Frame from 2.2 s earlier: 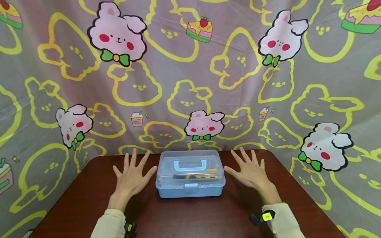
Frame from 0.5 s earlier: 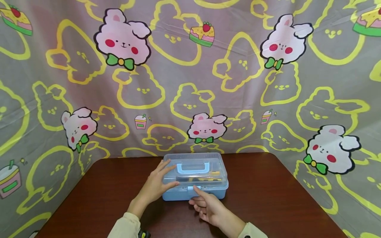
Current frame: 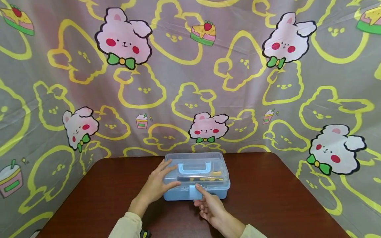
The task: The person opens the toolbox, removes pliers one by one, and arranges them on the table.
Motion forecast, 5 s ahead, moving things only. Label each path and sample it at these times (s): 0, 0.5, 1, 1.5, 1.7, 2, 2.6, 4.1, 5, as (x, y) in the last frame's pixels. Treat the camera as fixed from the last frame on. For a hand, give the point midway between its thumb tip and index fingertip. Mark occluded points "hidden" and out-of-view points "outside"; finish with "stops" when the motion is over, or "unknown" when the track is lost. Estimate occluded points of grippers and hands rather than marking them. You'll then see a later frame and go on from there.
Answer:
left hand: (179, 175) (179, 175) (179, 175) (178, 174) (175, 171) (169, 174) (167, 180) (164, 174) (162, 169)
right hand: (196, 193) (193, 196) (194, 204) (194, 204) (201, 204) (214, 200) (226, 184) (225, 174) (226, 166)

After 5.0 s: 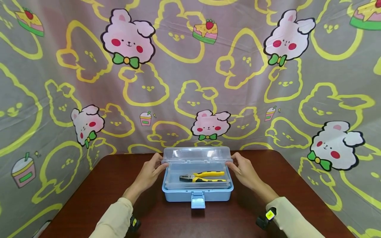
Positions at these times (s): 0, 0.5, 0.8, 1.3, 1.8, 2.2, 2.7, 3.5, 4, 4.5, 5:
left hand: (165, 164) (165, 160) (166, 152) (165, 141) (166, 139) (167, 141) (168, 148) (169, 153) stops
right hand: (227, 162) (227, 158) (228, 154) (223, 139) (225, 135) (224, 137) (221, 141) (220, 149) stops

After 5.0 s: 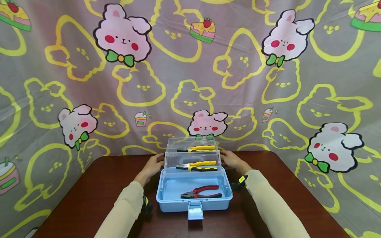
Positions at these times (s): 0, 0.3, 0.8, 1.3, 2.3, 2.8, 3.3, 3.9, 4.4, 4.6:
yellow and black pliers: (198, 149) (198, 149) (198, 149) (198, 149) (196, 150) (197, 149) (204, 143) (219, 141) (235, 145) (241, 148)
left hand: (164, 158) (159, 157) (158, 167) (164, 185) (168, 186) stops
right hand: (218, 154) (223, 145) (211, 138) (200, 145) (197, 151) (197, 150) (206, 147) (223, 144) (239, 148) (244, 150)

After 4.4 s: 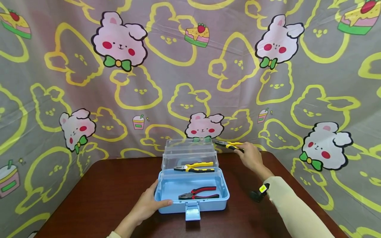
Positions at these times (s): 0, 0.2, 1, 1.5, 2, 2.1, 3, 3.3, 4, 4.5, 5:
yellow and black pliers: (231, 145) (237, 148) (249, 157) (253, 163) (255, 166) (255, 166) (256, 166) (259, 169) stops
right hand: (235, 149) (240, 151) (251, 160) (256, 167) (259, 171) (259, 171) (253, 165) (247, 162) (231, 159) (218, 159) (206, 162)

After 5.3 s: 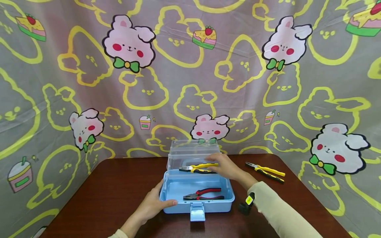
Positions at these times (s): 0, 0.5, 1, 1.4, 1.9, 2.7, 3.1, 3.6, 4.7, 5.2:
yellow and black pliers: (199, 169) (199, 169) (199, 169) (199, 167) (200, 166) (210, 163) (218, 162) (228, 164) (248, 167) (256, 172)
right hand: (206, 165) (201, 168) (200, 169) (200, 168) (200, 165) (212, 162) (220, 162) (230, 163) (251, 167) (258, 173)

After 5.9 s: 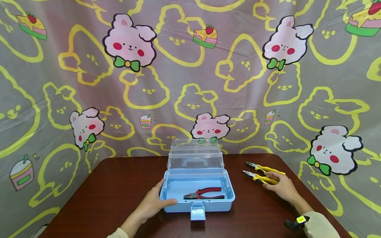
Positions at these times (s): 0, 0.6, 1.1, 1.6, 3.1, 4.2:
right hand: (263, 181) (264, 183) (264, 182) (261, 177) (227, 175) (203, 185)

